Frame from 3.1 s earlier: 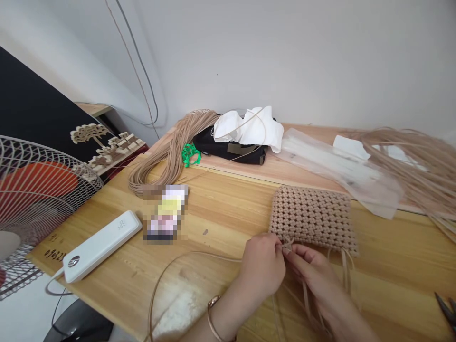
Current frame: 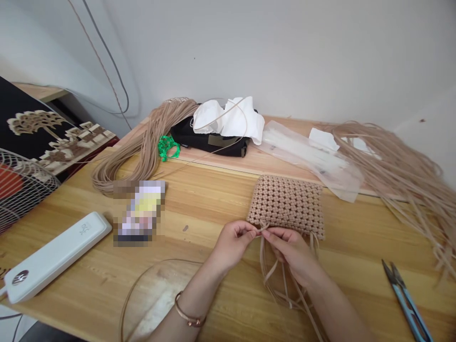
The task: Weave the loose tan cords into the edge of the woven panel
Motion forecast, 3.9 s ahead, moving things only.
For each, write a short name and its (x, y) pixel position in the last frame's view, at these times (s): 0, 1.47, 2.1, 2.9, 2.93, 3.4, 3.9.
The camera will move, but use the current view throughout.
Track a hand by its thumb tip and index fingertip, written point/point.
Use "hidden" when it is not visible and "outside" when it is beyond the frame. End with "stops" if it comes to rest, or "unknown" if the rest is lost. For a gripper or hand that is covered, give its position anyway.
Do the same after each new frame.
tan woven panel: (288, 206) (289, 206) (291, 207) (290, 207) (290, 208) (287, 208) (278, 200)
tan working cords: (271, 265) (272, 267) (275, 267) (277, 267) (277, 267) (277, 242) (270, 263)
left hand: (261, 231)/(260, 235) (265, 235)/(261, 246) (275, 237)/(270, 248) (270, 236)/(269, 249) (271, 236)/(268, 250) (271, 240)/(262, 249) unknown
right hand: (263, 230)/(259, 235) (267, 235)/(262, 237) (271, 238)/(266, 243) (279, 246)/(273, 242) (282, 247)/(275, 242) (151, 239)/(129, 218) (261, 215)/(252, 217)

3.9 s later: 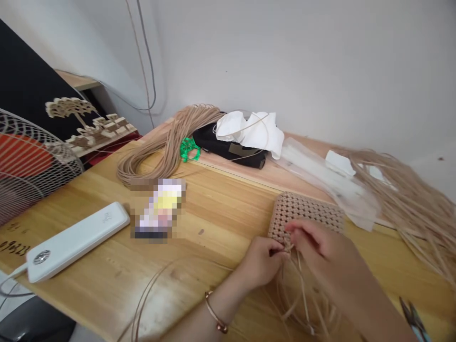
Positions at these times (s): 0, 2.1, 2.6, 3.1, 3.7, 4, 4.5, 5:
tan woven panel: (306, 219) (310, 228) (311, 226) (315, 226) (317, 227) stops
tan working cords: (296, 282) (300, 261) (295, 291) (299, 293) stops
right hand: (288, 231)/(275, 231) (186, 216)/(168, 200) (290, 258)/(281, 255) (291, 260)/(282, 251) (292, 259)/(285, 247) (293, 259)/(285, 247) stops

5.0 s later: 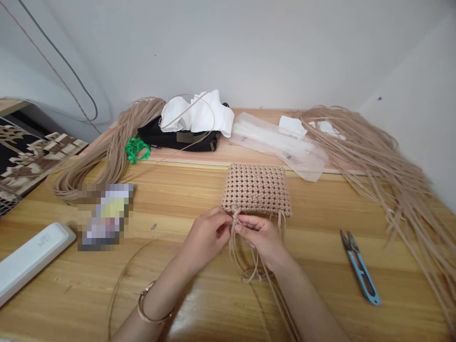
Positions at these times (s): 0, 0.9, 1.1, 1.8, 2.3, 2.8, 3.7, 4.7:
left hand: (229, 226)/(236, 228) (240, 221)/(238, 227) (239, 219)/(238, 227) (240, 217)/(236, 228) (240, 219)/(238, 228) (244, 217)/(238, 228) (238, 225)/(239, 231) (236, 224)/(231, 238)
right hand: (235, 226)/(233, 217) (233, 228)/(231, 217) (238, 225)/(233, 216) (238, 222)/(235, 217) (242, 221)/(239, 217) (240, 221)/(239, 218) (238, 225)/(239, 217) (241, 229)/(240, 225)

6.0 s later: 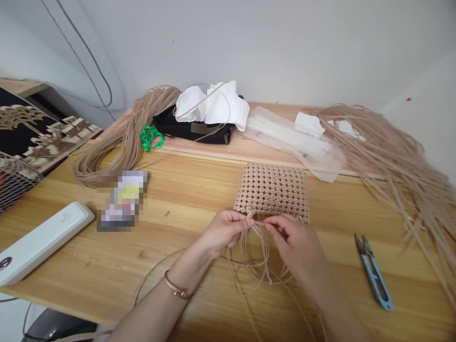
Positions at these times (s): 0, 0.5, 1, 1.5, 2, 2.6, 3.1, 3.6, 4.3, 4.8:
right hand: (270, 224)/(263, 226) (271, 225)/(265, 228) (260, 230)/(260, 240) (261, 230)/(261, 237) (272, 227)/(267, 233) (263, 221)/(257, 217) (264, 223)/(255, 224) (264, 223)/(257, 223) (261, 227)/(257, 219) (260, 228)/(256, 222)

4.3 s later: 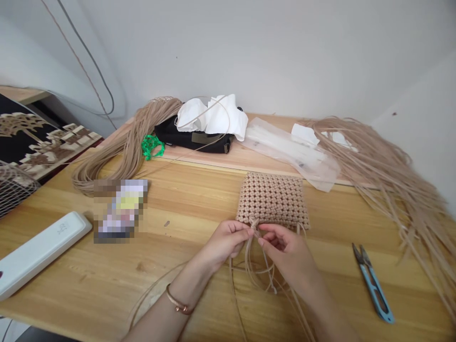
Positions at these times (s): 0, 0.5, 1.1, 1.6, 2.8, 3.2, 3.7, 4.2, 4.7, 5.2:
left hand: (256, 229)/(254, 238) (262, 233)/(256, 242) (262, 232)/(255, 242) (260, 233)/(256, 242) (260, 235)/(260, 244) (260, 234)/(260, 243) (260, 235)/(261, 245) (258, 230)/(255, 240) (256, 230)/(249, 236) (258, 229)/(250, 242)
right hand: (261, 238)/(257, 229) (261, 239)/(256, 232) (264, 240)/(258, 234) (264, 240)/(259, 232) (263, 243)/(258, 236) (254, 245)/(255, 236) (255, 244)/(255, 239) (254, 240)/(252, 236) (252, 239)/(251, 236) (253, 237)/(248, 234)

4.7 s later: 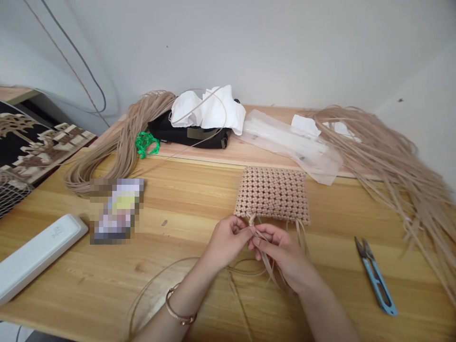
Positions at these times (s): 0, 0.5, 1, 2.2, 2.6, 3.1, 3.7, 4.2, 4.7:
left hand: (256, 228)/(248, 233) (258, 226)/(250, 240) (260, 227)/(251, 238) (257, 229)/(245, 237) (256, 229)/(245, 237) (252, 228)/(249, 239) (250, 236)/(250, 239) (240, 243)/(251, 231) (244, 239)/(248, 231)

